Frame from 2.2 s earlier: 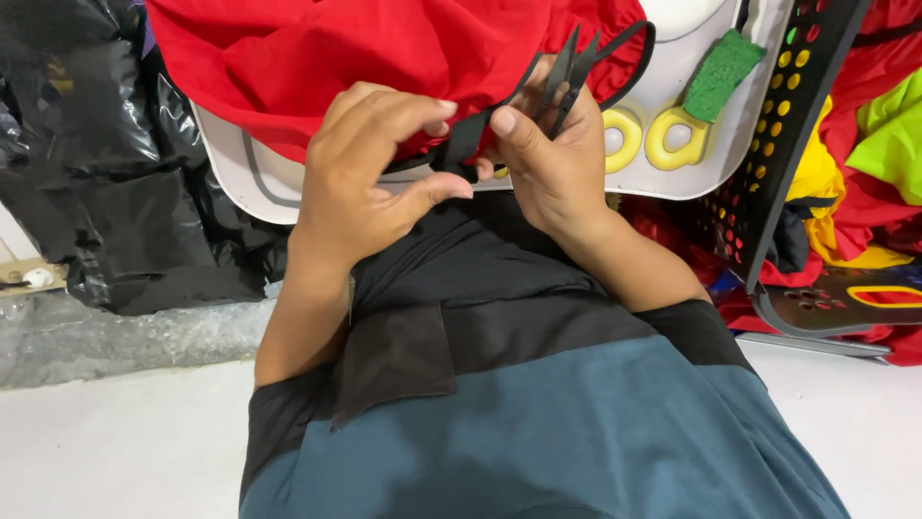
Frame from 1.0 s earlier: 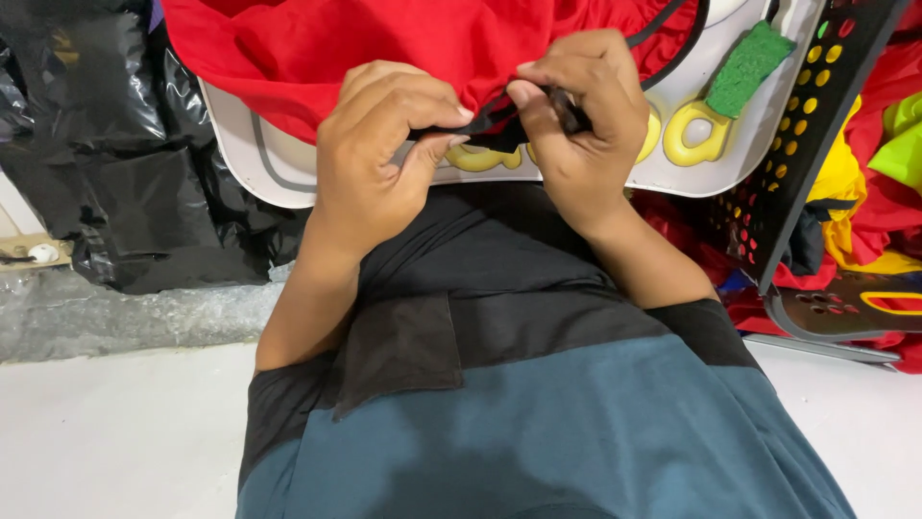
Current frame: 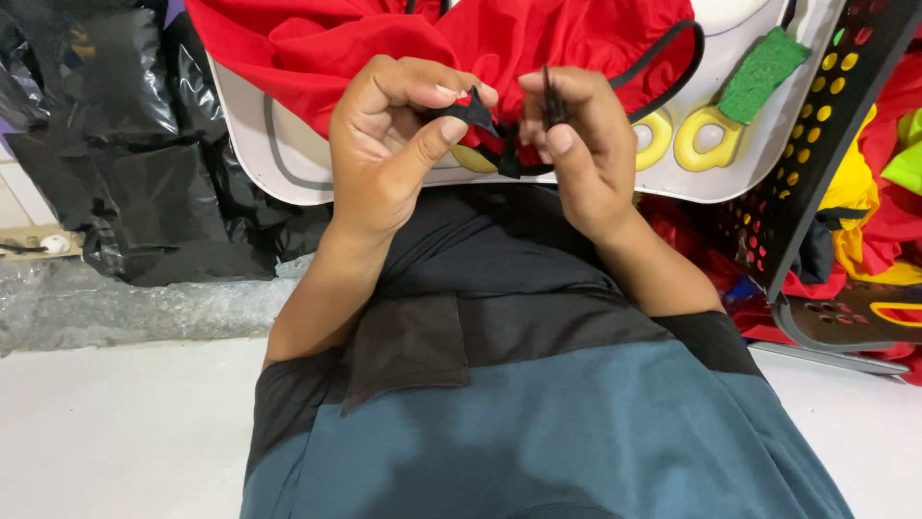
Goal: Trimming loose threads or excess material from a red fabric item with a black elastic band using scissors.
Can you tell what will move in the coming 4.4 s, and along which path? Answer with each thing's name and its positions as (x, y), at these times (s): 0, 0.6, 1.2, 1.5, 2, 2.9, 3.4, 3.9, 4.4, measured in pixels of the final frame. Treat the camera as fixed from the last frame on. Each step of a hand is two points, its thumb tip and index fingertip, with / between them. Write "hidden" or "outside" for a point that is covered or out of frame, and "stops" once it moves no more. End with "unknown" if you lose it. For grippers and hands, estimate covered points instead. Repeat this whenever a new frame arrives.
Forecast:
red fabric cover with black elastic trim: (432, 43) (436, 44) (440, 43) (440, 40) (445, 37) (413, 70) (414, 89) (420, 78) (332, 33)
small black thread snips: (552, 104) (514, 131) (518, 129) (581, 110) (538, 177) (588, 89) (560, 97) (494, 190) (500, 233)
left hand: (470, 138)/(445, 113) (471, 133)/(447, 110) (476, 135)/(443, 106) (480, 131)/(434, 96) (458, 129)/(467, 101) (360, 111)/(362, 117) (345, 128)/(341, 108) (398, 127)/(408, 117) (254, 128)/(256, 177)
right hand: (511, 136)/(519, 107) (504, 143)/(521, 107) (506, 138)/(531, 100) (558, 125)/(583, 82) (524, 116)/(532, 112) (558, 87)/(560, 77) (542, 65)/(537, 41) (452, 145)/(476, 110) (466, 112)/(492, 95)

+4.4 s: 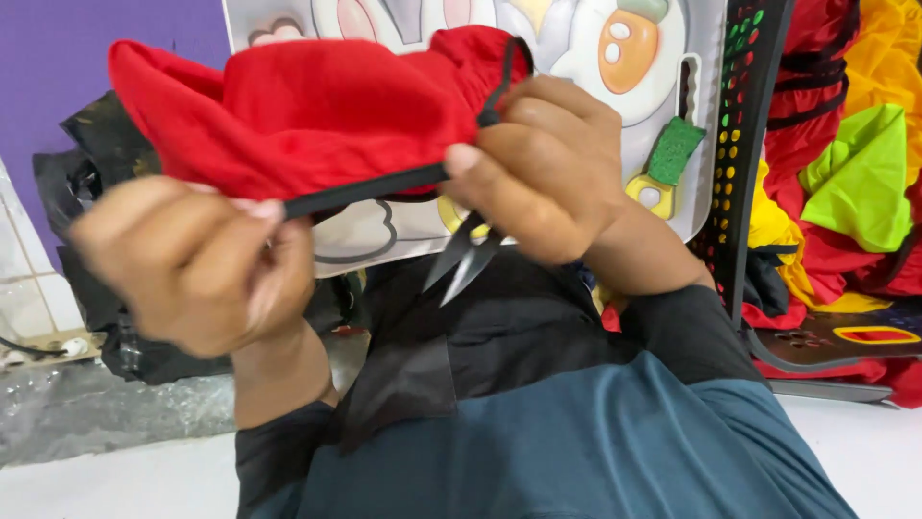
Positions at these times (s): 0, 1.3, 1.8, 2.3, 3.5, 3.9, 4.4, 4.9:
red fabric cover with black elastic trim: (339, 115) (455, 128) (424, 125) (416, 123) (430, 118) (444, 112) (471, 109) (479, 94)
small black thread snips: (468, 252) (568, 155) (506, 168) (520, 160) (489, 247) (507, 251) (524, 246) (538, 230)
left hand: (275, 186)/(279, 217) (397, 161)/(400, 163) (405, 150)/(410, 140) (407, 145)/(406, 136) (427, 184)/(424, 182) (414, 194)/(431, 206) (410, 189)/(426, 205) (378, 172)/(387, 194)
right hand: (437, 165)/(453, 149) (531, 130)/(533, 128) (509, 153)/(495, 138) (505, 148)/(492, 133) (476, 185)/(475, 174) (498, 182)/(501, 187) (519, 186)/(523, 192) (535, 185)/(537, 181)

